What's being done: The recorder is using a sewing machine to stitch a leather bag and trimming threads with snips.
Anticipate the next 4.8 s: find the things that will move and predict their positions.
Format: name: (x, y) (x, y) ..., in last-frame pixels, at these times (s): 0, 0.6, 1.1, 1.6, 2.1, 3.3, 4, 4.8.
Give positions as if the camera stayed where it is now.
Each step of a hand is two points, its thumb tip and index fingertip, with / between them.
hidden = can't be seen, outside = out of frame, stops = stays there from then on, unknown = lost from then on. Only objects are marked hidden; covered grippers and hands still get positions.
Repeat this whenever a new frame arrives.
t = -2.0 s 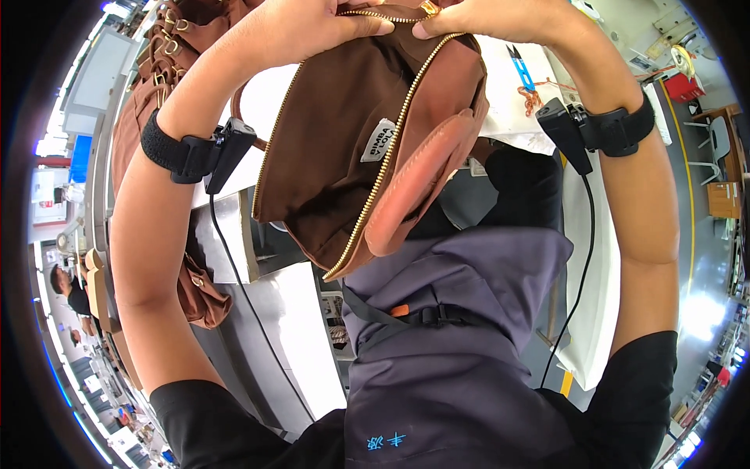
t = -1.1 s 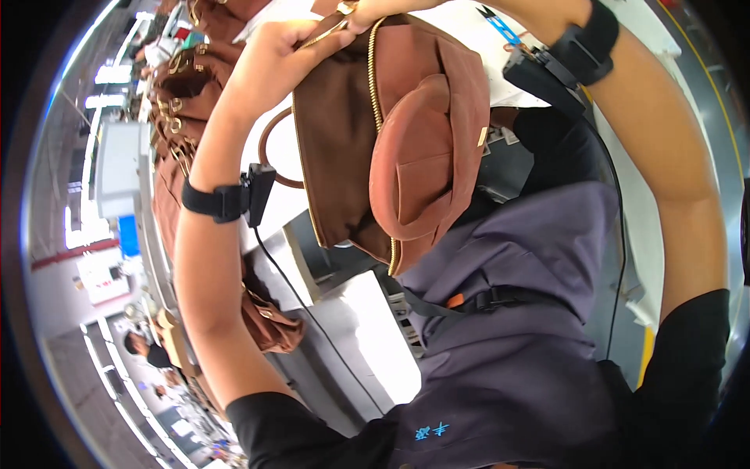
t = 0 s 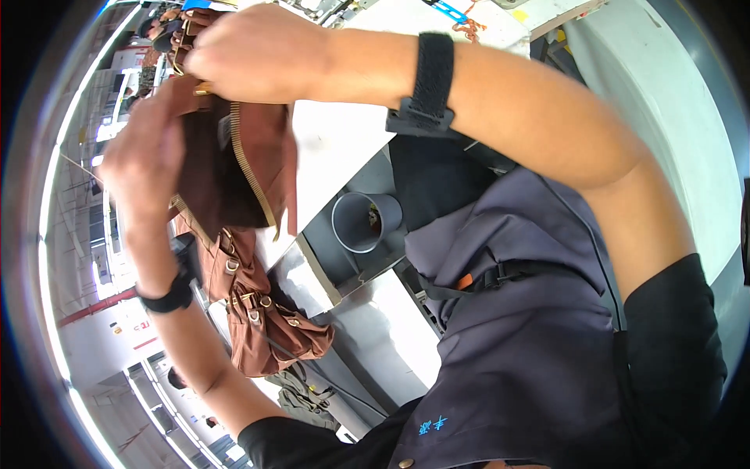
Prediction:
brown leather handbag with zipper: (234, 158) (278, 122) (288, 118) (242, 62) (253, 52) (267, 68) (272, 68) (273, 74)
left hand: (164, 116)/(169, 81) (322, 143)/(331, 123) (266, 136)/(282, 114) (237, 26)/(254, 12) (254, 20)/(262, 5) (262, 70)/(284, 46) (275, 70)/(298, 49) (297, 29)/(306, 17)
right hand: (220, 84)/(218, 77) (327, 86)/(310, 74) (412, 96)/(399, 58) outside outside (323, 5)/(332, 7) (332, 9)/(352, 4) (330, 8)/(334, 6)

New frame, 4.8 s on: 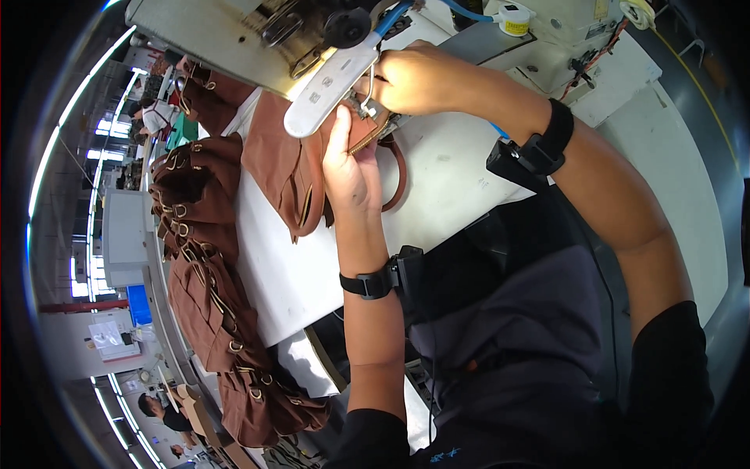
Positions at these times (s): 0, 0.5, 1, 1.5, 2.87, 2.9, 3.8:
brown leather handbag with zipper: (299, 158) (296, 156) (295, 156) (306, 147) (313, 158) (314, 156) (332, 155)
left hand: (334, 111)/(344, 94) (345, 112)/(349, 99) (357, 137)/(359, 132) (366, 128)/(358, 113) (411, 175)/(413, 183) (423, 185)/(419, 192) (322, 136)/(318, 142)
right hand: (371, 88)/(374, 84) (370, 77)/(381, 68) (376, 80)/(387, 67) (387, 77)/(394, 55) (381, 78)/(382, 67) (380, 78)/(381, 67) (384, 84)/(384, 67)

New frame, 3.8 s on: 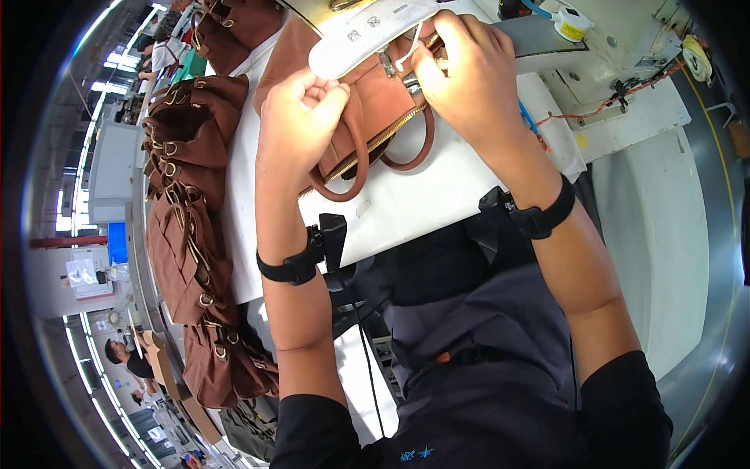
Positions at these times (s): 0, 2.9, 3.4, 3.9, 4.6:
brown leather handbag with zipper: (346, 111) (307, 103) (306, 98) (304, 107) (316, 102)
left hand: (338, 89)/(333, 96) (373, 117)/(393, 86) (371, 121)/(392, 88) (376, 119)/(394, 86) (363, 126)/(387, 89)

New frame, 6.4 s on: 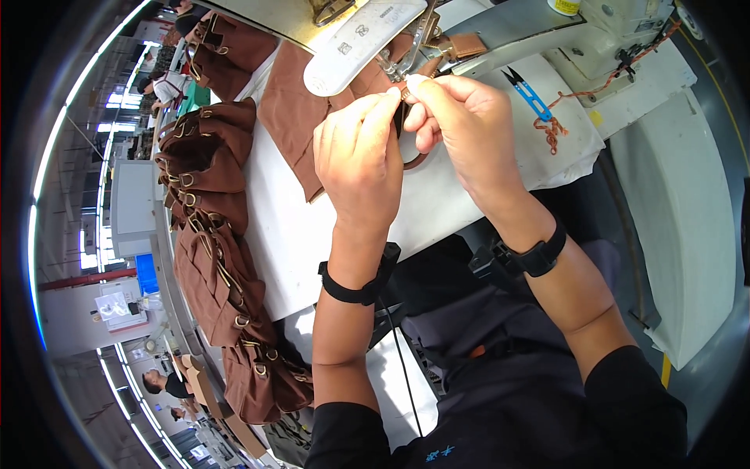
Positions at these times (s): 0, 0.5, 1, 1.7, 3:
brown leather handbag with zipper: (311, 108) (306, 109) (308, 111) (306, 111) (389, 215)
left hand: (388, 122)/(397, 96) (386, 117)/(396, 92) (389, 112)/(393, 93) (385, 104)/(388, 91) (373, 103)/(375, 98)
right hand: (419, 80)/(409, 103) (424, 77)/(416, 105) (406, 53)/(414, 67) (406, 57)/(420, 73) (409, 59)/(412, 63)

